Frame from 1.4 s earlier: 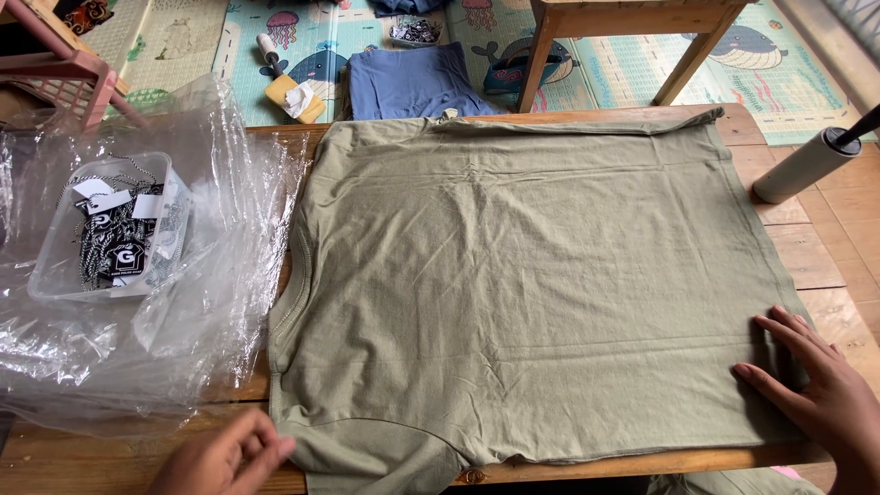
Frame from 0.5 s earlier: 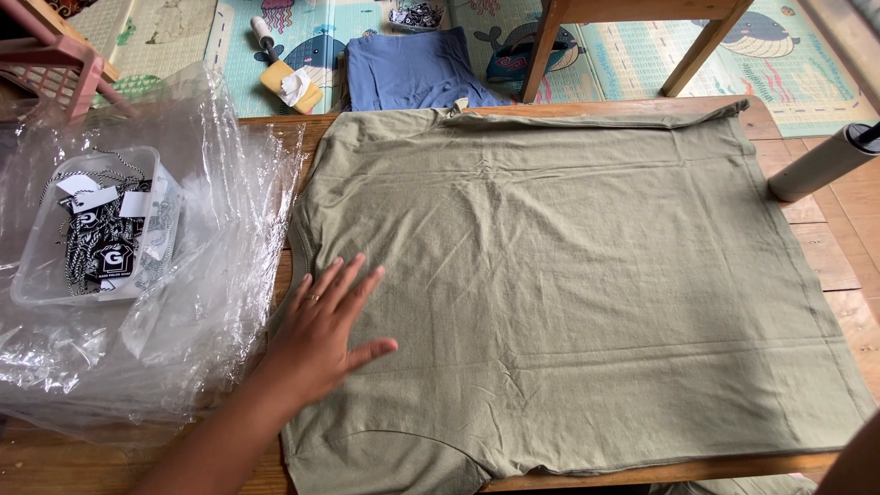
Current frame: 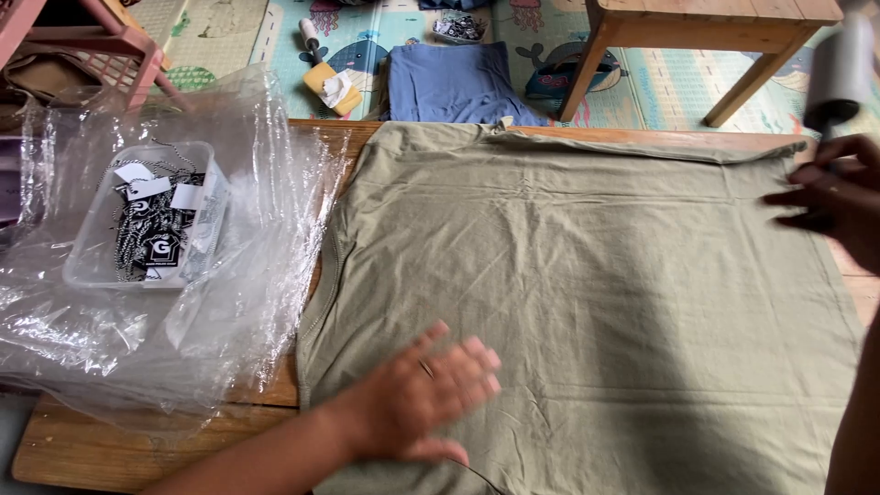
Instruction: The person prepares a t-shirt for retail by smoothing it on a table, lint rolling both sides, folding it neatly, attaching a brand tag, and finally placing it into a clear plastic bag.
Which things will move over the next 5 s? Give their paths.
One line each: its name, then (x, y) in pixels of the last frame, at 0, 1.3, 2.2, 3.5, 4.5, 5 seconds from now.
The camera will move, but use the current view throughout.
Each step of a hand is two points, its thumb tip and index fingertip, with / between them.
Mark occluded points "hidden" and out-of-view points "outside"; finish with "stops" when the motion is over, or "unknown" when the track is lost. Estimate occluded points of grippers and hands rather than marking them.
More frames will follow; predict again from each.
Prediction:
white lint roller with dark handle: (839, 77) (371, 342) (443, 344) (501, 103) (537, 121) (498, 249)
left hand: (465, 451)/(489, 376) (475, 468)/(515, 448) (377, 294)/(369, 252) (410, 320)/(368, 253) (464, 453)/(433, 306) (459, 446)/(429, 302)
right hand: (771, 193)/(785, 170) (452, 307)/(442, 305) (518, 307)/(508, 300) (589, 176)/(569, 166) (589, 181)/(588, 166) (583, 254)/(565, 243)

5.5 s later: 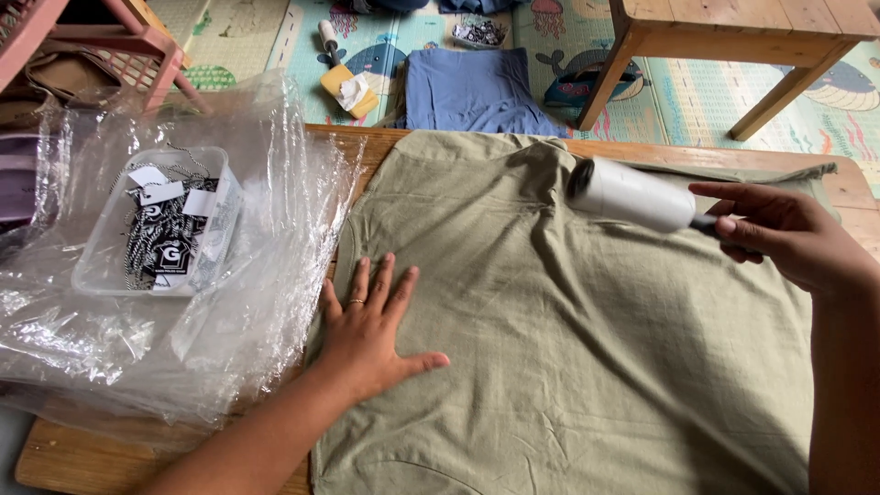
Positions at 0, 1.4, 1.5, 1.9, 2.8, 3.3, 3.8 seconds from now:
white lint roller with dark handle: (633, 195) (654, 124) (640, 186) (588, 190) (711, 120) (640, 219) (743, 376)
left hand: (445, 364)/(414, 269) (485, 457)/(481, 310) (484, 457)/(480, 311) (483, 454)/(479, 308) stops
right hand: (723, 218)/(697, 200) (707, 196)/(698, 182) (719, 246)/(701, 247) (667, 234)/(658, 220) (764, 179)/(765, 169) (735, 244)/(720, 229) (844, 345)/(819, 340)

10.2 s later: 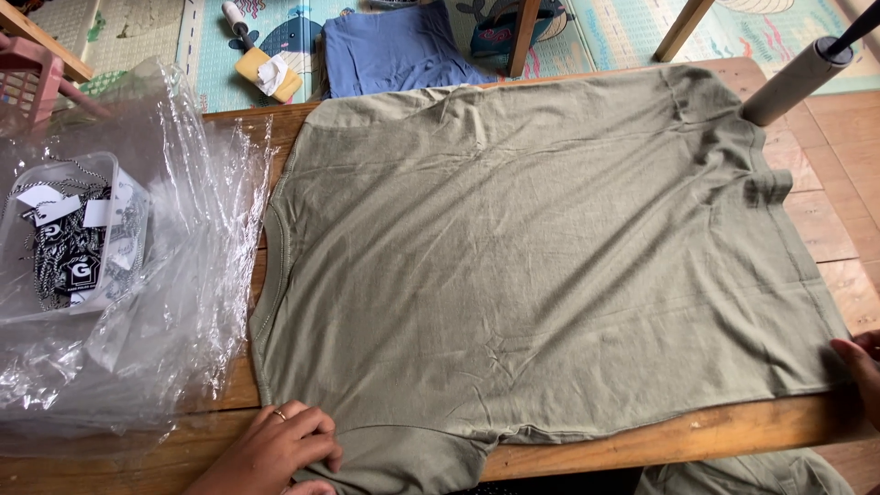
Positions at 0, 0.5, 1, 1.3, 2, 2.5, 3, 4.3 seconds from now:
olive green t-shirt: (529, 261) (528, 278) (515, 239) (507, 248) (508, 245) (521, 244) (520, 245) (513, 265)
left hand: (334, 481)/(333, 464) outside/(302, 492) (284, 327)/(296, 315) (327, 365)/(297, 318) (260, 323)/(270, 330) (283, 382)/(252, 340) (239, 405)/(234, 362) (331, 429)/(318, 359)

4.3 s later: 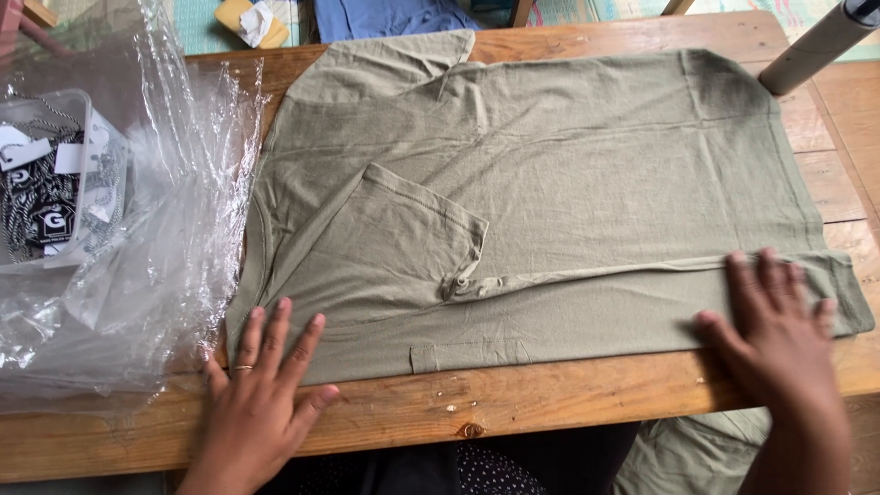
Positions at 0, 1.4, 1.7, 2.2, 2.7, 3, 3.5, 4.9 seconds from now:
olive green t-shirt: (523, 220) (521, 207) (504, 205) (483, 208) (498, 216) (501, 234) (512, 252) (530, 289)
left hand: (333, 389)/(319, 319) (358, 224)/(352, 193) (346, 238)/(359, 188) (292, 315)/(299, 333) (324, 418)/(328, 335) (318, 442)/(326, 362) (303, 241)/(295, 191) (286, 261)/(285, 256)
right hand: (695, 318)/(731, 256) (456, 245)/(458, 224) (427, 303)/(410, 306) (439, 325)/(431, 335) (641, 290)/(679, 211) (684, 324)/(734, 262) (775, 114)/(795, 66) (806, 251)/(809, 229)

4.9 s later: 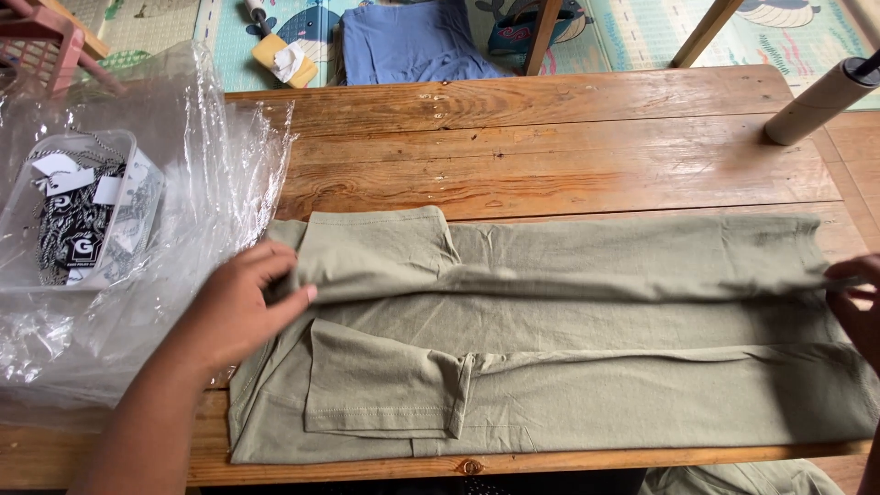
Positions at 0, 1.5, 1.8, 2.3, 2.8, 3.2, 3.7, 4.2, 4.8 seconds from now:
olive green t-shirt: (543, 330) (530, 343) (531, 349) (534, 351) (543, 338) (543, 338) (546, 330) (545, 336) (518, 333)
left hand: (307, 291)/(306, 285) (318, 326)/(336, 285) (314, 327)/(331, 298) (364, 320)/(360, 271) (399, 355)/(399, 280) (397, 351)/(397, 276) (396, 350)/(394, 275) (400, 349)/(399, 275) (432, 416)/(422, 318)
right hand: (826, 305)/(828, 284) (462, 305)/(457, 297) (458, 294)/(451, 287) (446, 316)/(437, 289) (599, 304)/(610, 233) (773, 256)/(808, 223) (811, 293)/(852, 299) (713, 297)/(746, 300) (641, 283)/(657, 214)

